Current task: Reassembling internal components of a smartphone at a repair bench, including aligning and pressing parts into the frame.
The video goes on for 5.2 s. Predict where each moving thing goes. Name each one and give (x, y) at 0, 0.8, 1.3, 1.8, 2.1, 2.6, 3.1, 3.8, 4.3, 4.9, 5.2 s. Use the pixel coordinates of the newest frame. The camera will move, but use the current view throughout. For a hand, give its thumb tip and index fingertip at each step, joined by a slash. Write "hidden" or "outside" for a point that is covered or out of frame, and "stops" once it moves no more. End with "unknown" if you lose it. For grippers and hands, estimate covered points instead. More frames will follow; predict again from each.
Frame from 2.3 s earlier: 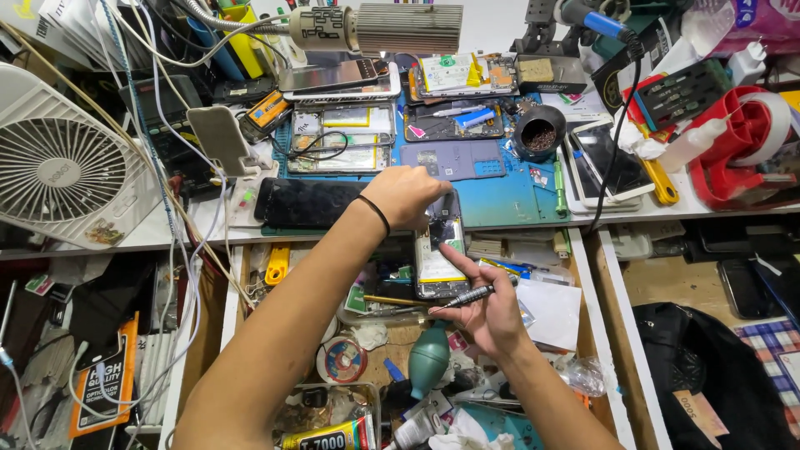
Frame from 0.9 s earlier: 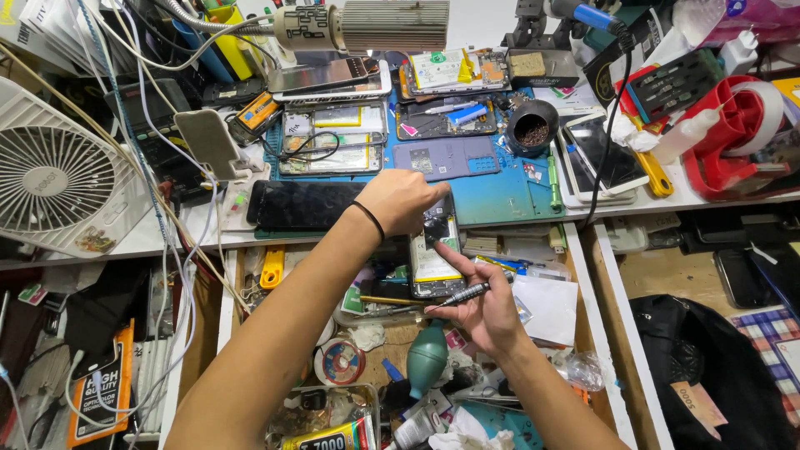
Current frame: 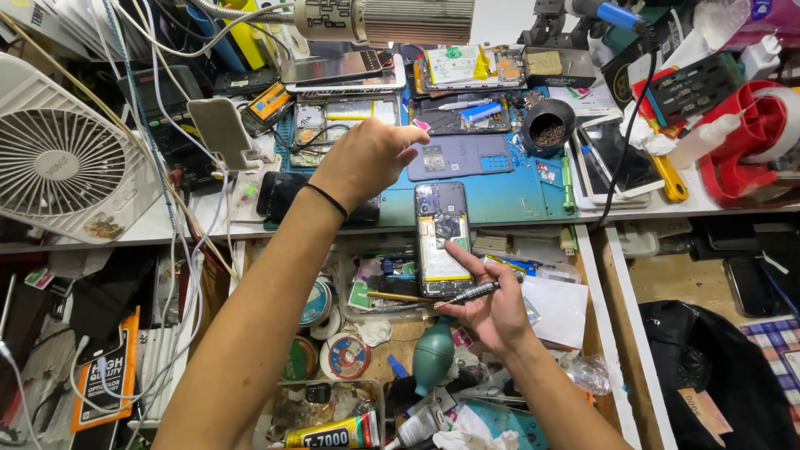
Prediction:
opened smartphone with exposed battery: (442, 240) (444, 240) (445, 241) (445, 240) (444, 239) (445, 245) (443, 243) (439, 250) (425, 279) (480, 249) (470, 253)
dark precision screwdriver: (474, 292) (475, 293) (475, 292) (475, 291) (477, 292) (483, 292) (564, 273) (512, 259) hidden hidden hidden
left hand: (404, 154)/(423, 143) (420, 213)/(418, 186) (420, 213)/(423, 185) (418, 208)/(427, 182) (423, 241)/(404, 234) (452, 274)/(446, 269) (425, 287)/(422, 276) (417, 287)/(418, 274) (437, 235)/(429, 227) (458, 250)/(465, 255) (471, 255)/(473, 251)
right hand: (489, 265)/(454, 243) (488, 265)/(453, 244) (488, 265)/(453, 243) (490, 263)/(454, 241) (493, 268)/(456, 240) (501, 272)/(461, 235) (575, 262)/(572, 247) (519, 253)/(508, 217) (473, 284)/(427, 303) (478, 251)/(463, 261) (480, 256)/(462, 265)

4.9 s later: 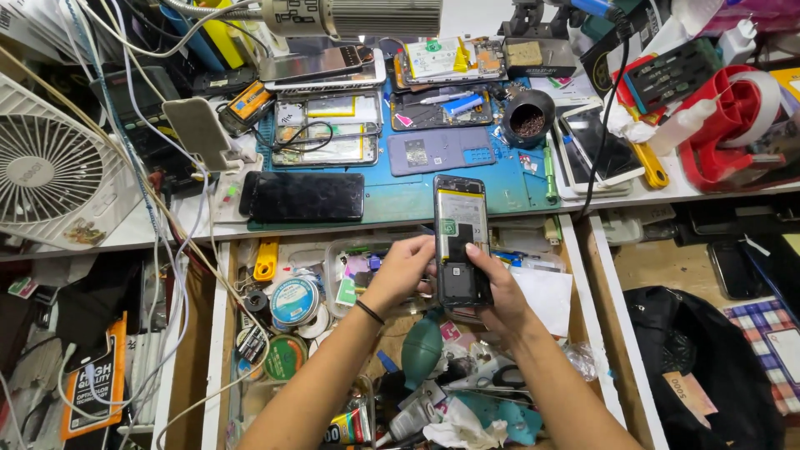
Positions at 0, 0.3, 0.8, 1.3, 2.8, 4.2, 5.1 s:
opened smartphone with exposed battery: (461, 240) (453, 244) (440, 246) stops
dark precision screwdriver: hidden hidden (330, 168) (413, 160) (422, 173) (422, 161) hidden
left hand: (443, 242)/(450, 247) (454, 246)/(457, 242) (336, 163)/(320, 143) (409, 166)/(415, 146) (422, 174)/(427, 165) (422, 168)/(430, 154) (423, 166)/(414, 152)
right hand: (460, 242)/(446, 252) (464, 247)/(446, 257) (445, 247)/(435, 261) (448, 253)/(457, 221) (478, 251)/(466, 264) (479, 250)/(449, 214) (480, 248)/(446, 216)

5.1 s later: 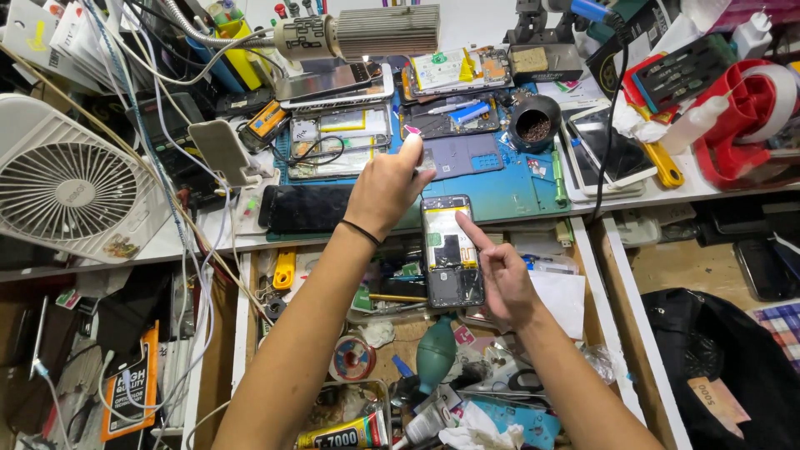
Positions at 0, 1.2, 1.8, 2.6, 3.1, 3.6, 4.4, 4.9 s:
left hand: (428, 175)/(417, 163) (424, 186)/(427, 176) (426, 189)/(427, 179) (432, 185)/(426, 174) (438, 175)/(417, 168) (430, 191)/(435, 176) (447, 175)/(419, 166) (425, 186)/(433, 171)
right hand: (486, 254)/(452, 224) (489, 252)/(470, 217) (486, 252)/(452, 223) (485, 253)/(456, 217) (486, 252)/(451, 226) (486, 253)/(465, 212) (484, 254)/(455, 217) (485, 253)/(450, 240)

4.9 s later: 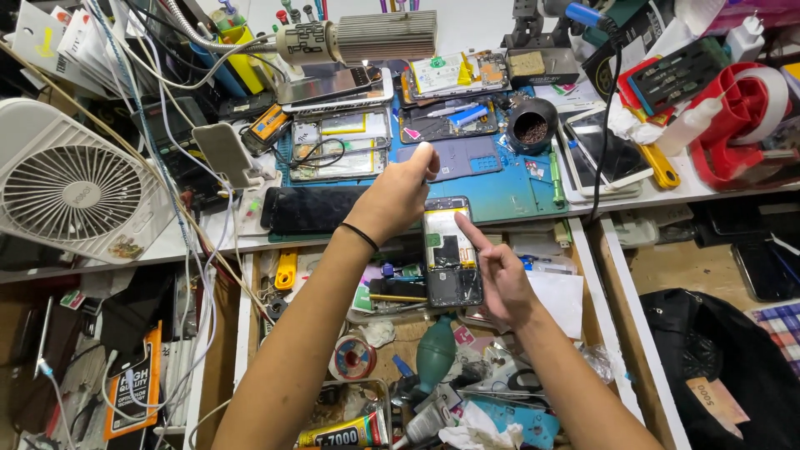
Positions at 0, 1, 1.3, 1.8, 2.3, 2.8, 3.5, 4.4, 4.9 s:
left hand: (425, 186)/(433, 171) (428, 172)/(433, 160) (417, 181)/(422, 173) (416, 183)/(420, 173) (416, 183)/(419, 173) (433, 192)/(441, 173) (436, 169)/(423, 160) (434, 173)/(423, 160) (443, 165)/(422, 162)
right hand: (484, 252)/(449, 238) (465, 238)/(462, 252) (460, 240)/(455, 247) (459, 240)/(456, 248) (459, 241)/(457, 249) (462, 241)/(459, 249) (456, 233)/(452, 238) stops

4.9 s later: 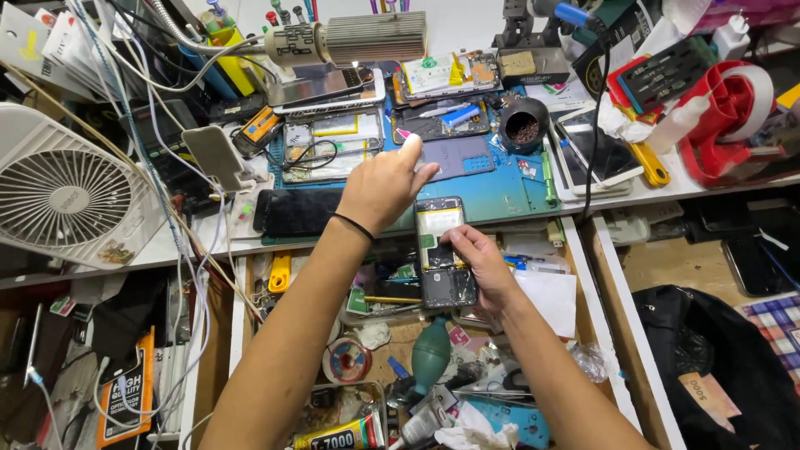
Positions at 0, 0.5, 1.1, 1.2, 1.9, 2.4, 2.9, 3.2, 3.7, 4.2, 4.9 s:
dark precision screwdriver: hidden hidden (408, 170) (408, 172) (421, 172) (422, 176) (423, 180) (424, 182) hidden hidden hidden
left hand: (434, 165)/(413, 163) (434, 182)/(419, 160) (411, 178)/(420, 159) (414, 179)/(422, 160) (423, 181)/(429, 168) (428, 187)/(434, 174) (439, 188)/(452, 169) (434, 191)/(441, 164) (451, 177)/(429, 162) (449, 183)/(438, 157) (445, 186)/(438, 152)

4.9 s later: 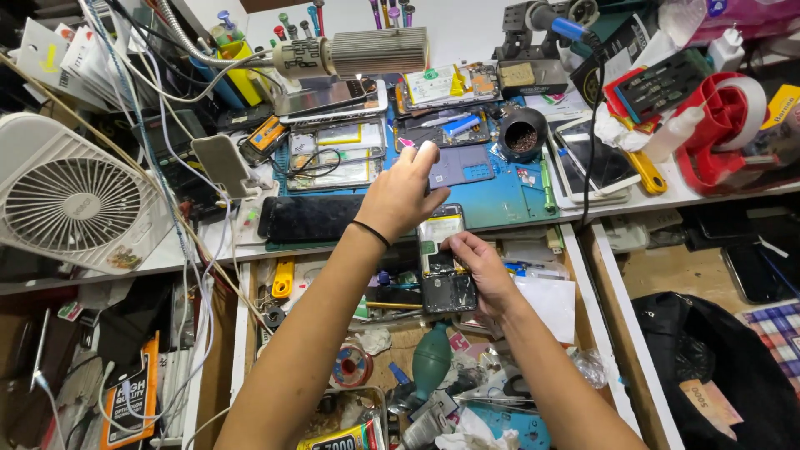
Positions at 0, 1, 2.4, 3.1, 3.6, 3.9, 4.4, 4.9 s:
dark precision screwdriver: hidden (429, 192) (393, 278) (395, 277) (399, 278) stops
left hand: (445, 194)/(438, 161) (446, 205)/(454, 183) (419, 264)/(424, 283) (418, 270)/(423, 286) stops
right hand: (450, 240)/(444, 246) (447, 235)/(436, 247) (494, 205)/(492, 225) (424, 164)/(427, 162) (444, 165)/(433, 140) (462, 170)/(450, 156) (483, 150)/(477, 155) (494, 228)/(488, 217)

